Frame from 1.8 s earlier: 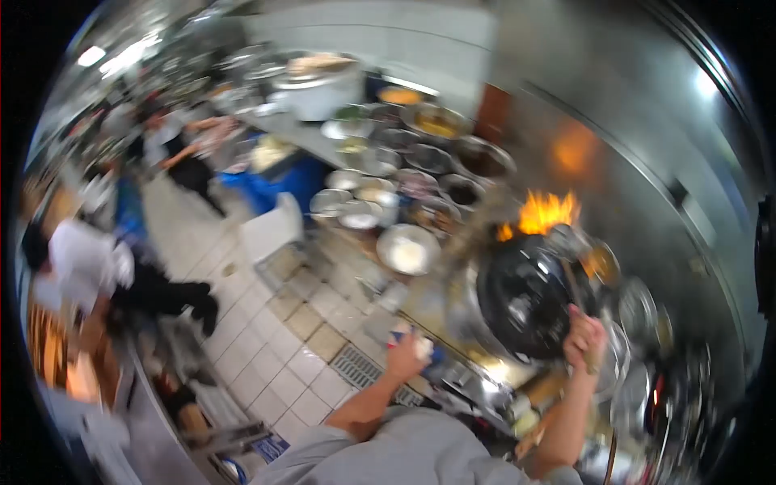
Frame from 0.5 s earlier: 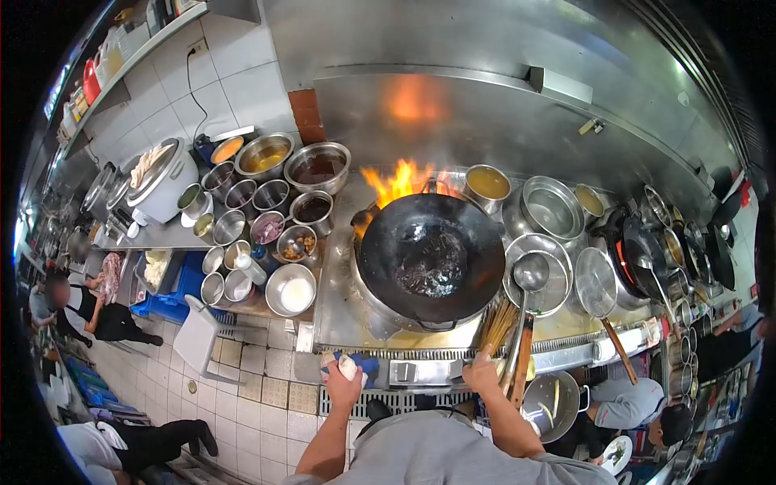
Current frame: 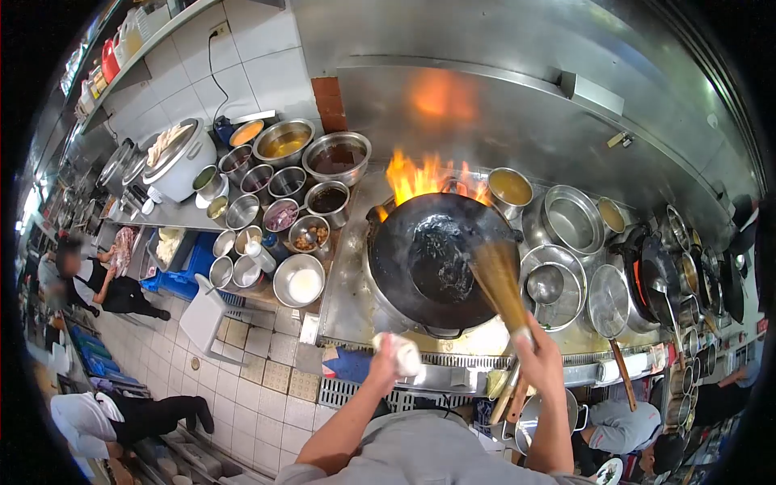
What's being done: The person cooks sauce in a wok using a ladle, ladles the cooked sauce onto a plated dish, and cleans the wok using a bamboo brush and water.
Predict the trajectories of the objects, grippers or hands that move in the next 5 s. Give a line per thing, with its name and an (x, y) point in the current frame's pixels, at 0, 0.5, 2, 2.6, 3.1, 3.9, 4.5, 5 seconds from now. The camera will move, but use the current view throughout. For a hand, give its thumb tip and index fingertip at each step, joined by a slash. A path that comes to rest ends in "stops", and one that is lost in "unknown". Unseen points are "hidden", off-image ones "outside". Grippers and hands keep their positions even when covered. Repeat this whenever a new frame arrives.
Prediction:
large black wok: (444, 261) (443, 256) (440, 257) (445, 257) (449, 258) (445, 272) (471, 265) (496, 263)
bamboo wok brush: (501, 289) (431, 265) (424, 269) (444, 292) (440, 282) (477, 330) (483, 330) (482, 318)
small white cloth: (404, 356) (434, 333) (432, 330) (429, 333) (424, 333) (408, 342) (421, 346) (434, 345)
left hand: (385, 336)/(401, 340) (442, 324)/(441, 324) (438, 323)/(438, 326) (435, 323)/(436, 322) (430, 321)/(433, 320) (417, 330)/(418, 328) (431, 343)/(421, 325) (444, 345)/(429, 325)
right hand: (522, 343)/(526, 316) (445, 290)/(451, 270) (446, 293)/(447, 272) (461, 314)/(463, 296) (450, 308)/(452, 295) (486, 361)/(485, 346) (487, 361)/(488, 343) (491, 354)/(489, 335)

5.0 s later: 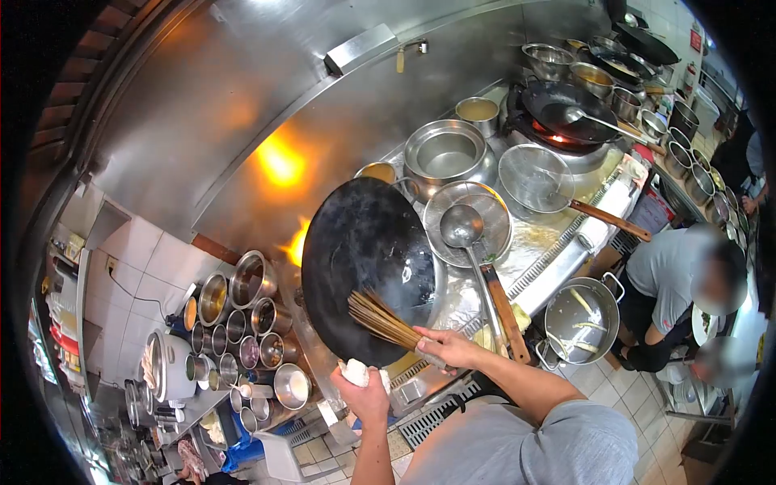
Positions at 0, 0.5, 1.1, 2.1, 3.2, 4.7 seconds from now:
large black wok: (367, 272) (355, 312) (367, 282) stops
bamboo wok brush: (388, 324) (316, 114) (337, 326) (350, 209) hidden (345, 320)
small white cloth: (361, 375) (375, 387) (386, 352) (387, 353) (362, 426) (363, 420)
left hand: (370, 369)/(345, 364) (377, 376)/(374, 375) (389, 342)/(386, 346) (386, 343)/(388, 352) (376, 417)/(361, 420) (376, 415)/(358, 418)
right hand: (421, 343)/(417, 326) (366, 153)/(357, 116) (360, 323)/(362, 308) (362, 229)/(367, 216) (349, 349)/(354, 331) (368, 336)/(366, 316)

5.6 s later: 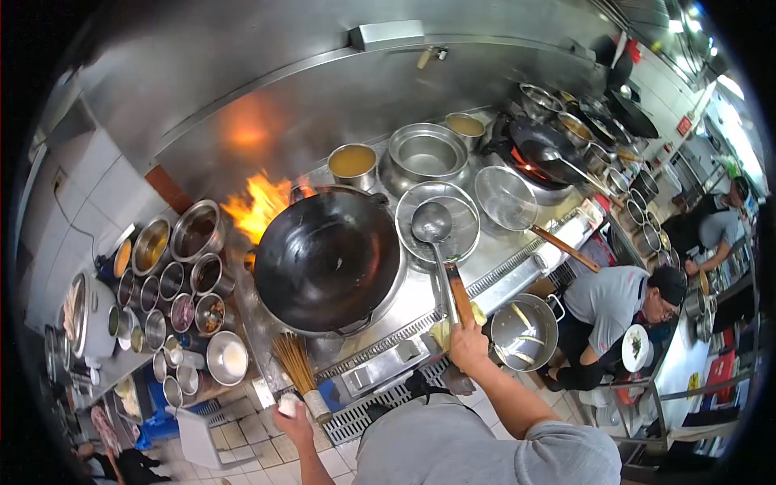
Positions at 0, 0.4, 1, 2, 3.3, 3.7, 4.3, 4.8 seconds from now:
long-handled steel ladle: (439, 259) (440, 259) (457, 167) (514, 214) (508, 222) (505, 240) (517, 241) (517, 215)
mesh strainer with wooden handle: (439, 226) (439, 226) (439, 223) (482, 198) (441, 224) (435, 219) (440, 217) (453, 189)
left hand: (299, 405)/(277, 404) (316, 399)/(299, 393) (477, 355)/(473, 361) (483, 297)/(484, 292) (453, 329)/(446, 323) (445, 330)/(431, 321) (458, 306)/(453, 302) (445, 311)/(431, 296)
right hand: (455, 339)/(459, 333) (457, 338)/(459, 332) (464, 211)/(470, 206) (539, 271)/(534, 263) (504, 303)/(517, 284) (508, 324)/(517, 302) (518, 327)/(526, 303) (525, 299)/(535, 275)

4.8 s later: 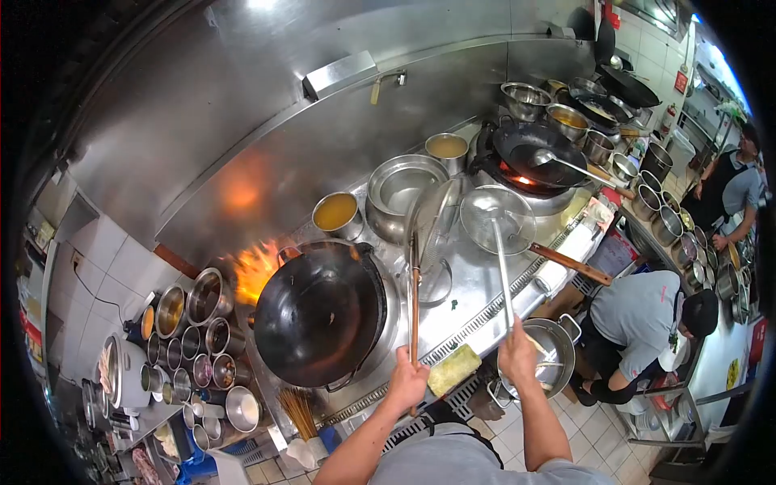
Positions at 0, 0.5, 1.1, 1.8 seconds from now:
long-handled steel ladle: (500, 245) (476, 210) (412, 209) (480, 256)
mesh strainer with wooden handle: (429, 228) (410, 239) (414, 268) (420, 262)
left hand: (421, 365)/(406, 351) (416, 367)/(406, 359) (441, 365)/(441, 363) (463, 384)/(455, 376)
right hand: (510, 344)/(520, 315) (479, 302)/(492, 278) (434, 211)/(432, 213) (524, 305)/(517, 302)

